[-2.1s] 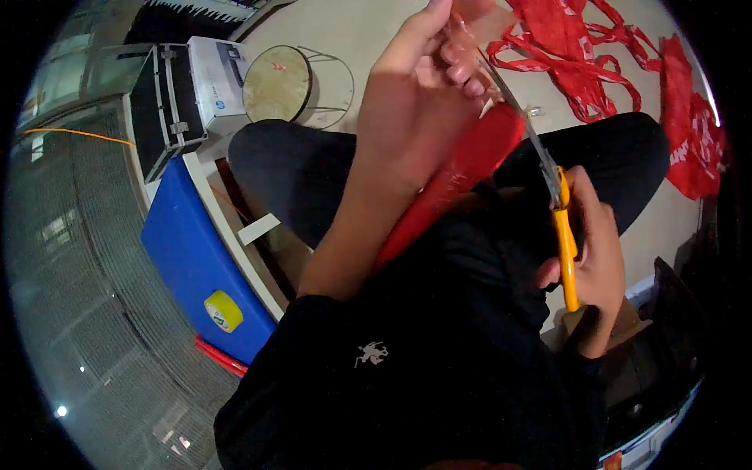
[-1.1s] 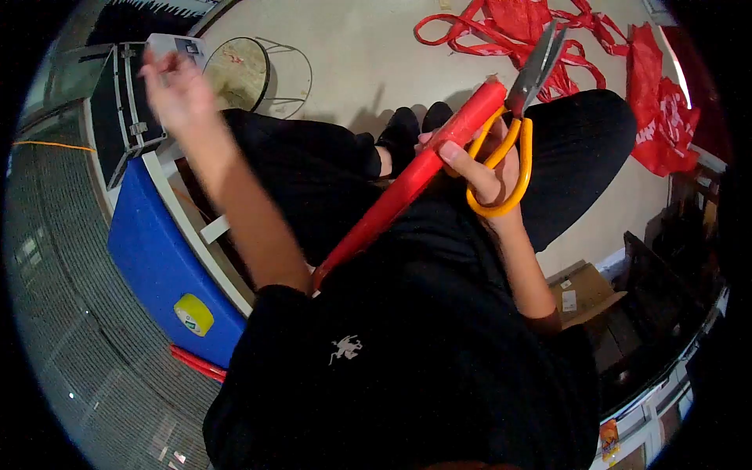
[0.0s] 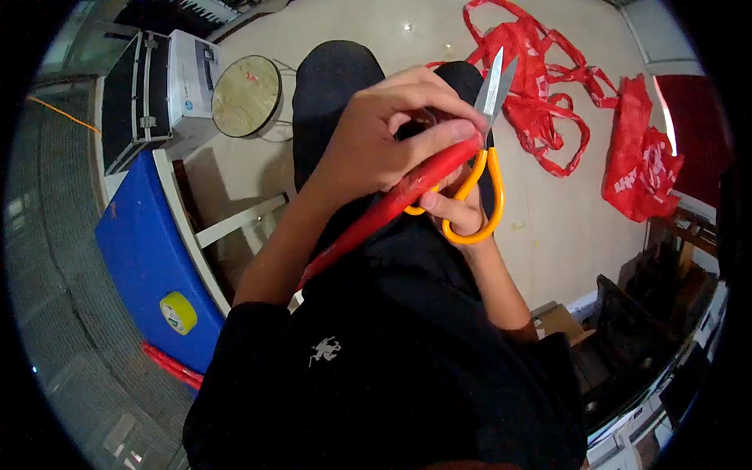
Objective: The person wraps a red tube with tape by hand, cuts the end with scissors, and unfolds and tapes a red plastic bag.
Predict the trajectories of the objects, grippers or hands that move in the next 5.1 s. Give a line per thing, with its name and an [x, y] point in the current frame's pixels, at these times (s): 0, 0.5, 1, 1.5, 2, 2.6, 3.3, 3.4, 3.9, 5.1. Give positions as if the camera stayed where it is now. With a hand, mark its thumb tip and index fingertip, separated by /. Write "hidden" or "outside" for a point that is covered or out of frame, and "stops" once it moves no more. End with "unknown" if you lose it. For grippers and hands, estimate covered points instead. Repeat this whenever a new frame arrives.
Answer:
yellow-handled scissors: [483, 147] [479, 127] [518, 113] [504, 101] [490, 94] [444, 70] [474, 133] [479, 137] [504, 144] [545, 181]
red rolled tube: [385, 208] [403, 183] [432, 163] [420, 164] [416, 167] [406, 109] [378, 177] [383, 181] [415, 199] [440, 233]
left hand: [452, 133]/[470, 118] [437, 105]/[445, 93] [437, 108]/[439, 77] [459, 66]/[462, 56] [423, 47]/[426, 38] [400, 74]/[393, 50] [430, 71]/[429, 61] [435, 77]/[437, 67] [467, 72]/[471, 70] [517, 108]/[530, 99]
right hand: [424, 201]/[411, 144] [429, 164]/[435, 131] [479, 123]/[468, 99] [448, 131]/[455, 109] [455, 125]/[443, 99] [426, 138]/[407, 113] [411, 146]/[430, 123] [409, 147]/[435, 129] [447, 169]/[443, 126] [428, 229]/[465, 153]

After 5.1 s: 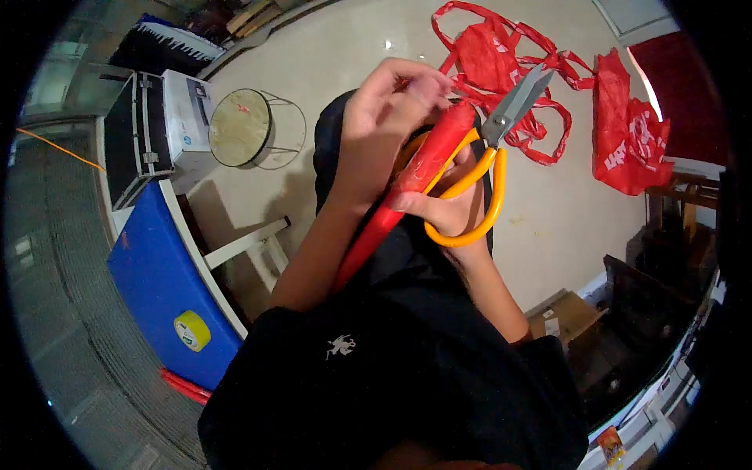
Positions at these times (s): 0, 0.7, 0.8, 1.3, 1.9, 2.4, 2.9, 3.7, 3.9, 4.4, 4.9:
yellow-handled scissors: [486, 146] [506, 149] [515, 163] [518, 190] [524, 182] [523, 165] [526, 162] [535, 183] [610, 164] [504, 210] [510, 213]
red rolled tube: [397, 202] [383, 196] [381, 191] [372, 191] [372, 202] [371, 202] [375, 207] [359, 207] [413, 145] [413, 155] [423, 171]
left hand: [432, 87]/[450, 79] [431, 130]/[459, 132] [428, 128]/[454, 133] [431, 144]/[452, 116] [442, 146]/[449, 123] [444, 143]/[450, 125] [448, 147]/[445, 136] [420, 129]/[439, 122] [431, 140]/[445, 148] [446, 147]/[447, 157] [457, 178]/[462, 170]
right hand: [389, 202]/[415, 138] [491, 190]/[487, 153] [475, 207]/[508, 165] [491, 225]/[533, 184] [501, 212]/[537, 179] [514, 192]/[546, 154] [521, 188]/[545, 148] [513, 207]/[542, 168] [606, 176]/[590, 171] [483, 278]/[509, 190] [492, 288]/[514, 201]

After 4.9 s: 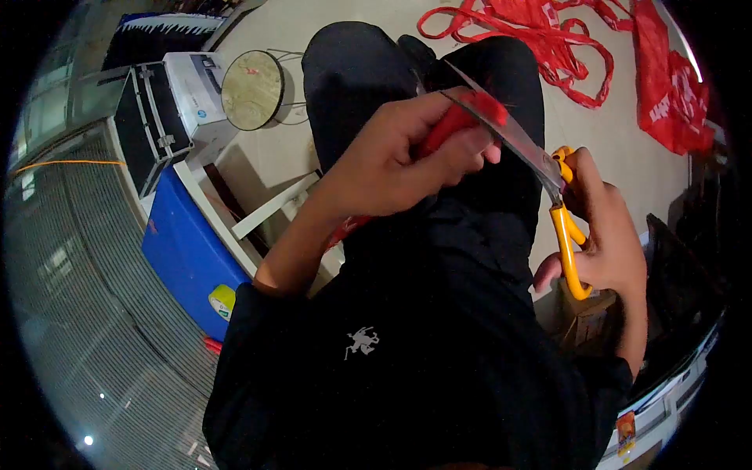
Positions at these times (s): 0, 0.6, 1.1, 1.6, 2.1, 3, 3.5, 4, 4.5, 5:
yellow-handled scissors: [555, 186] [561, 182] [542, 162] [531, 147] [496, 125] [498, 61] [503, 74] [510, 148] [507, 143] [567, 121]
red rolled tube: [437, 135] [456, 154] [439, 146] [426, 137] [367, 190] [328, 186] [288, 204] [307, 160] [330, 164] [240, 95]
left hand: [482, 145]/[491, 131] [500, 172]/[512, 158] [488, 163]/[494, 154] [472, 145]/[484, 141] [443, 136]/[452, 134] [397, 133]/[424, 101] [323, 112]/[356, 47] [376, 90]/[383, 6] [438, 108]/[438, 90] outside
right hand: [526, 281]/[560, 167] [542, 258]/[566, 152] [526, 236]/[547, 129] [522, 216]/[536, 118] [495, 210]/[496, 93] [508, 31]/[489, 87] [481, 92]/[484, 101] [565, 208]/[481, 170] [610, 172]/[480, 211] [625, 191]/[510, 141]

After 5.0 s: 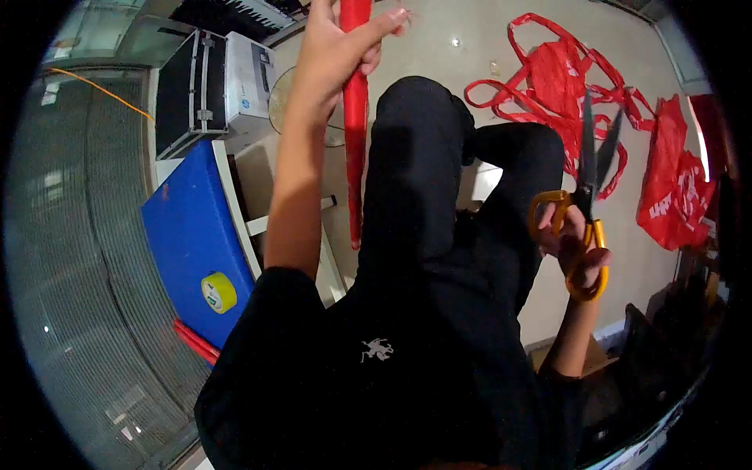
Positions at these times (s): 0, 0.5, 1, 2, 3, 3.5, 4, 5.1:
yellow-handled scissors: [584, 206] [558, 97] outside outside hidden [509, 59] [620, 83] [506, 144]
red rolled tube: [355, 106] [357, 112] [312, 125] [283, 152] [350, 44] [151, 124] [349, 57] [196, 199]
left hand: [397, 5]/outside [429, 52]/[413, 42] [388, 63]/[386, 55] [355, 70]/[321, 24] [401, 48]/outside [59, 243]/[60, 225] [159, 166]/[166, 166] [169, 165]/[180, 151]
right hand: [616, 258]/[537, 213] [491, 117]/[517, 106] [450, 12]/outside [320, 37]/outside outside [453, 60]/[471, 59] [551, 41]/[544, 27] [538, 128]/[462, 78]

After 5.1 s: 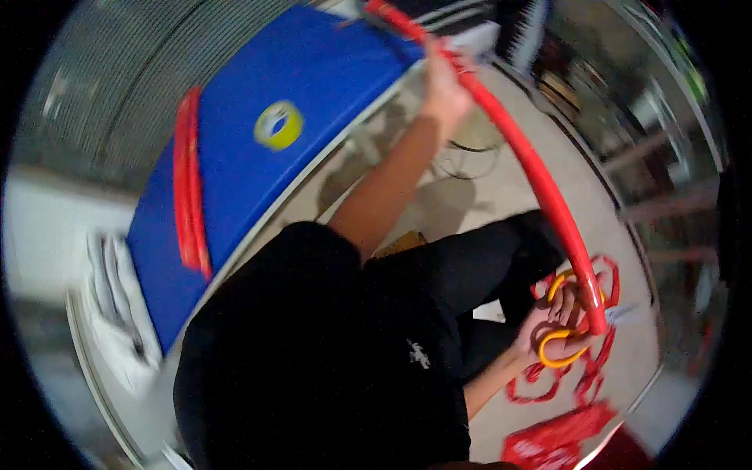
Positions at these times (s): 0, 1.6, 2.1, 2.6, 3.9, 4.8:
yellow-handled scissors: [578, 320] [474, 213] [519, 207] [380, 55] hidden hidden
red rolled tube: [517, 143] [318, 210] [318, 210] [318, 210] hidden hidden
red plastic bag with white lettering: [558, 438] [558, 438] [558, 438] [558, 438] [558, 438] [575, 414]
left hand: [421, 37]/[439, 46] [380, 169]/[398, 139] [471, 223]/[487, 192] [390, 74]/[364, 50] [529, 409]/[525, 408] [561, 376]/[561, 363]
right hand: [598, 331]/[598, 276] [455, 225]/[457, 219] [513, 257]/[518, 248] [545, 311]/[530, 302] [517, 402]/[516, 412] [533, 384]/[545, 381]

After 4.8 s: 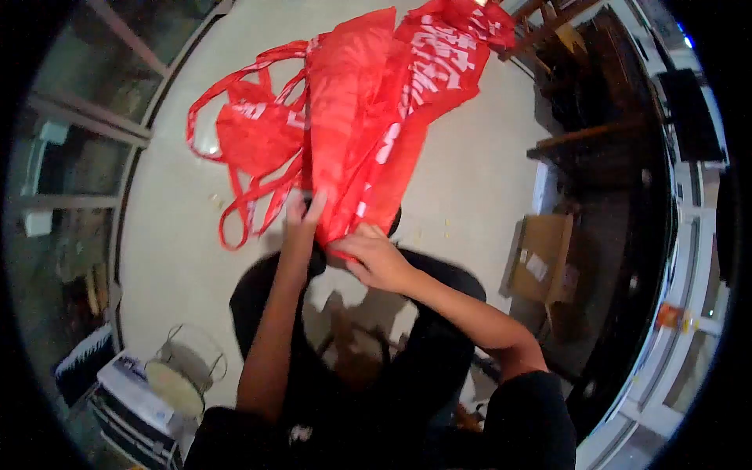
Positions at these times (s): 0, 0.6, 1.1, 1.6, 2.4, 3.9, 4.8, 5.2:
red plastic bag with white lettering: [376, 123] [362, 370] [346, 357] [373, 376] [375, 433] [189, 392] [122, 399] outside
left hand: [322, 202]/[308, 196] [193, 327]/[203, 309] [361, 425]/[338, 391] [326, 384]/[304, 357] [352, 315]/[323, 269] unknown
right hand: [353, 261]/[338, 246] [364, 382]/[348, 374] [386, 267]/[357, 263] [436, 367]/[439, 344] outside [418, 177]/[408, 149] [412, 213]/[425, 183] [180, 424]/[149, 383]

